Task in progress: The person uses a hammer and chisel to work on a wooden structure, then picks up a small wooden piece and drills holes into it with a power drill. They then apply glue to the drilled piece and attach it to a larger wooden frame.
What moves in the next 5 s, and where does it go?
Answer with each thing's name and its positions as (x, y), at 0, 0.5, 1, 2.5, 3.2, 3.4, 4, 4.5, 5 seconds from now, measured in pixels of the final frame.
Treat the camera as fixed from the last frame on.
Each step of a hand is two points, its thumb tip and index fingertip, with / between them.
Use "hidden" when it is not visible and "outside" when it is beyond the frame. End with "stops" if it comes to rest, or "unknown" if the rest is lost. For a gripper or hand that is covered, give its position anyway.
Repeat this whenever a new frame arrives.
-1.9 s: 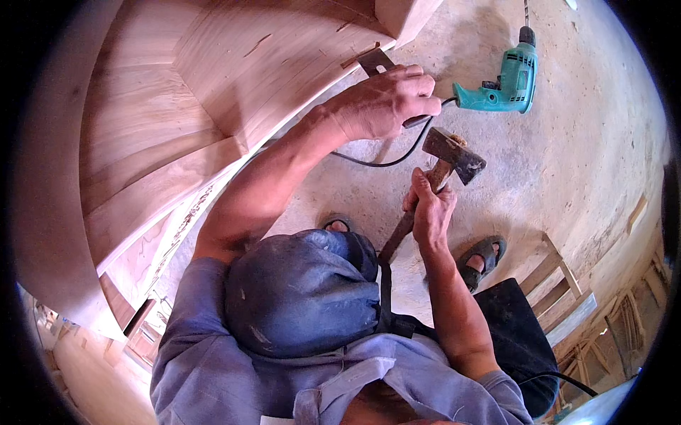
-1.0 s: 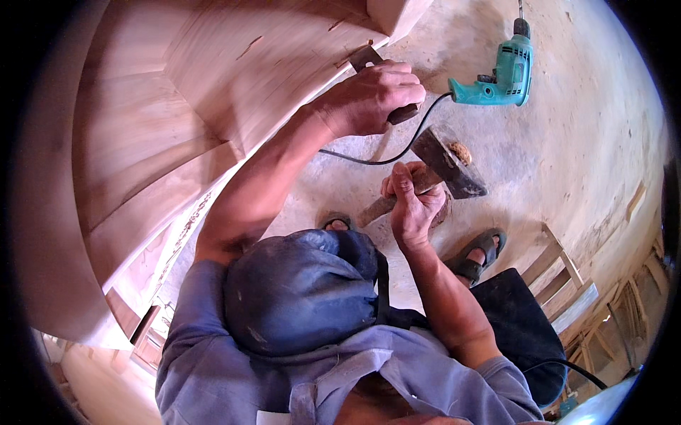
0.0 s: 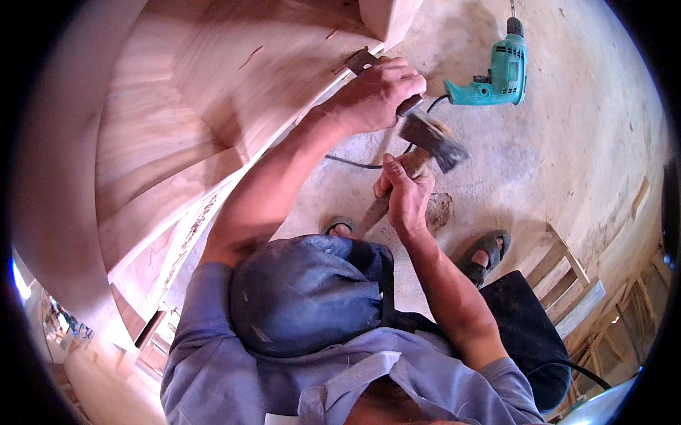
hatchet-style hammer with wooden handle: (416, 161) (456, 175) (522, 158) stops
flat slotted metal chisel blade: (381, 81) (320, 99) (320, 196) (334, 219) (385, 78) (376, 76) (371, 71) (366, 76) (368, 76)
left hand: (407, 98)/(410, 92) (355, 99)/(361, 88) (361, 195)/(355, 177) (338, 223)/(339, 207) (408, 82)/(397, 90) (395, 71)/(392, 83) (385, 70)/(390, 82) (379, 77)/(382, 95) (380, 78)/(385, 99)
right hand: (386, 158)/(391, 169) (442, 169)/(444, 185) (564, 194)/(568, 184) (415, 187)/(407, 165) (390, 101)/(384, 99) (379, 100)/(380, 95) (375, 95)/(372, 86) (369, 101)/(367, 95) (376, 105)/(375, 101)

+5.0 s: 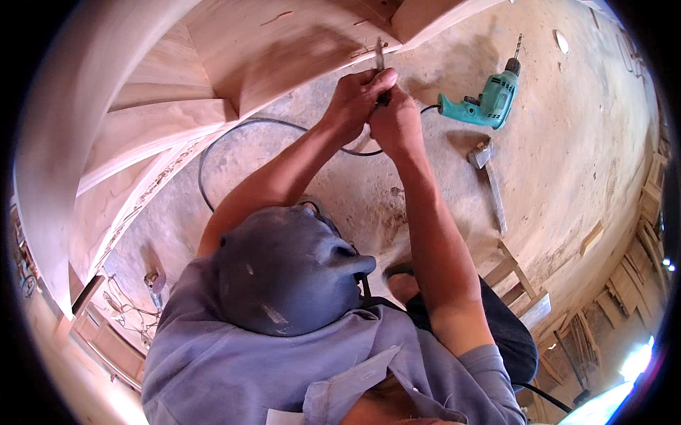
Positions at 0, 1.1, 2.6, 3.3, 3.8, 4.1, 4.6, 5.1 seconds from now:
flat slotted metal chisel blade: (381, 70) (358, 66) (414, 216) stops
thin wooden strip with a hole: hidden hidden outside (386, 146) (422, 281) outside outside outside
low wooden stool: (516, 282) (516, 282) (516, 282) (516, 282) (514, 304) (526, 315) hidden hidden
left hand: (389, 75)/(388, 94) (360, 62)/(364, 86) (369, 39)/(378, 11) (358, 164)/(365, 149) (311, 217)/(325, 196) (440, 386)/(473, 344) outside (395, 402)/(380, 396)
right hand: (376, 98)/(374, 95) (354, 101)/(358, 95) (533, 178)/(526, 165) (547, 232)/(545, 215) (542, 287)/(536, 284) (539, 282)/(538, 279) (538, 219)/(536, 220) (525, 198)/(525, 200)

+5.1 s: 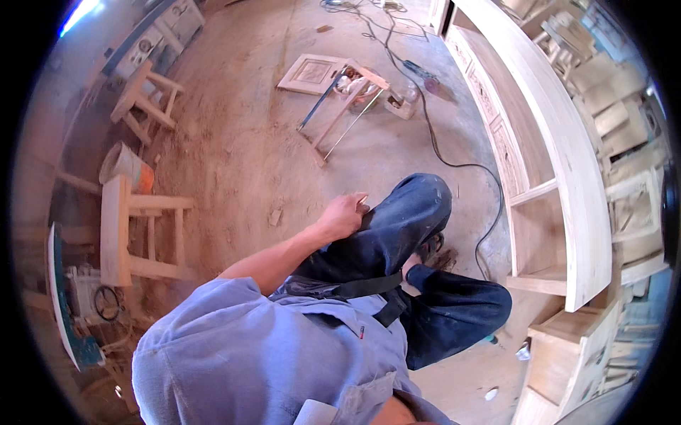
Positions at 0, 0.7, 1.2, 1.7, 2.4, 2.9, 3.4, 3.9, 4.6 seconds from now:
thin wooden strip with a hole: (361, 201) (269, 139) (271, 122) hidden hidden hidden (291, 154) (274, 80) (413, 199)
carved wooden cabinet door: (312, 74) (312, 74) (312, 74) (312, 74) (305, 84) (293, 89) (301, 109) (370, 98) (433, 211)
left hand: (362, 208)/(364, 198) (274, 139)/(268, 130) (298, 108)/(299, 107) (311, 99)/(310, 94) (304, 119)/(303, 102) (278, 110)/(277, 101) (305, 162)/(289, 146) (332, 82)/(332, 53) (436, 207)/(429, 195)
right hand: (406, 355)/(403, 356) (531, 232)/(530, 229) (446, 168)/(441, 166) (466, 285)/(468, 287) (454, 260)/(452, 261) (446, 189)/(444, 189) (303, 122)/(310, 122) (418, 117)/(406, 104) (398, 218)/(419, 213)

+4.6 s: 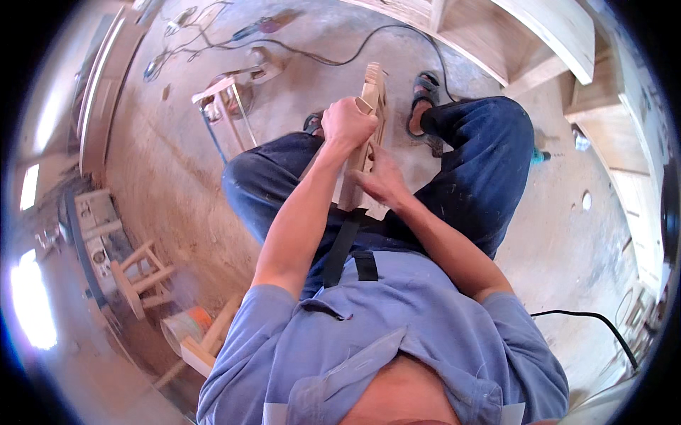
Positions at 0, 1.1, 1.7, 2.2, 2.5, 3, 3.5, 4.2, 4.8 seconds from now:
thin wooden strip with a hole: (346, 133) (341, 157) (346, 137) (345, 123) (341, 120) (339, 120) (344, 114) stops
carved wooden cabinet door: (365, 133) (348, 146) (349, 127) (354, 116) (353, 109) (352, 97) (333, 69) (330, 70) (339, 70)
left hand: (371, 117)/(356, 114) (339, 118)/(337, 106) (354, 99)/(342, 99) (360, 128)/(343, 126) (356, 128)/(342, 125) (356, 130)/(343, 128) (362, 136)/(350, 132) (366, 136)/(352, 132) (370, 131)/(354, 129)
right hand: (349, 165)/(365, 137) (358, 174)/(363, 138) (345, 188)/(364, 146) (345, 184)/(361, 147) (350, 179)/(358, 145) (358, 156)/(362, 137) (356, 97)/(355, 64) (356, 97)/(365, 57) (359, 97)/(382, 67)

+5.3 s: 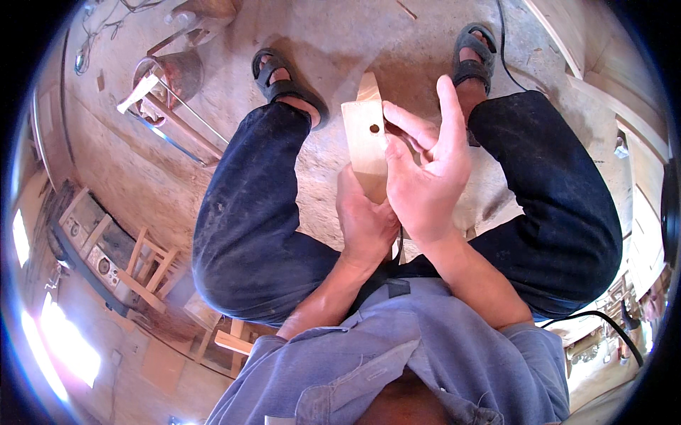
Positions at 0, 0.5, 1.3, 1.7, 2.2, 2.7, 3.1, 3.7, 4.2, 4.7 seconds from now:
thin wooden strip with a hole: (366, 151) (368, 149) (371, 149) (364, 146) (363, 145) (365, 143) (368, 143) (360, 135) (326, 141) (348, 145)
carved wooden cabinet door: (375, 140) (376, 141) (377, 141) (386, 149) (386, 151) (387, 156) (385, 155) (388, 175) (372, 149) (388, 155)
right hand: (393, 137)/(440, 82) (393, 147)/(437, 92) (392, 125)/(425, 50) (389, 160)/(434, 102) (391, 156)/(420, 105) (395, 159)/(424, 107) (395, 153)/(432, 93) unknown

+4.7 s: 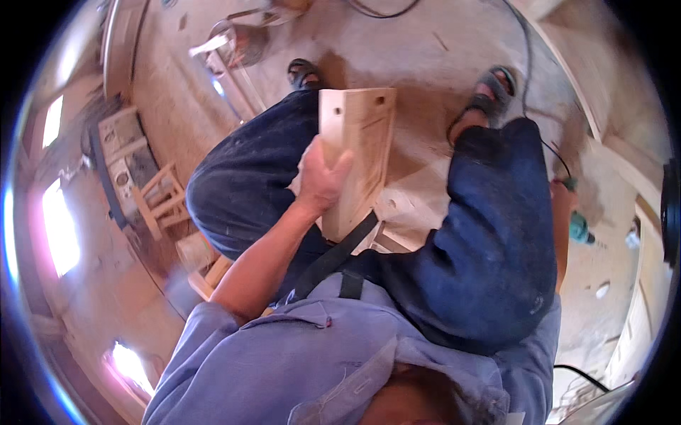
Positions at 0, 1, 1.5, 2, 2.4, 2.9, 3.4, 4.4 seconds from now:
teal corded power drill: (577, 223) hidden (589, 78) (571, 72) (428, 56) (442, 19) (443, 22) (413, 52)
thin wooden strip with a hole: (332, 138) (366, 129) (364, 127) (367, 127) (366, 125) (367, 126) (368, 126) (362, 124)
carved wooden cabinet door: (363, 154) (361, 176) (349, 166) (346, 167) (343, 162) (342, 164) (342, 165) (360, 183)
left hand: (346, 154)/(335, 144) (370, 140)/(358, 135) (372, 144)/(363, 135) (374, 143)/(364, 134) (373, 142)/(363, 134) (376, 145)/(363, 132) (377, 145)/(365, 133) (374, 139)/(360, 134)

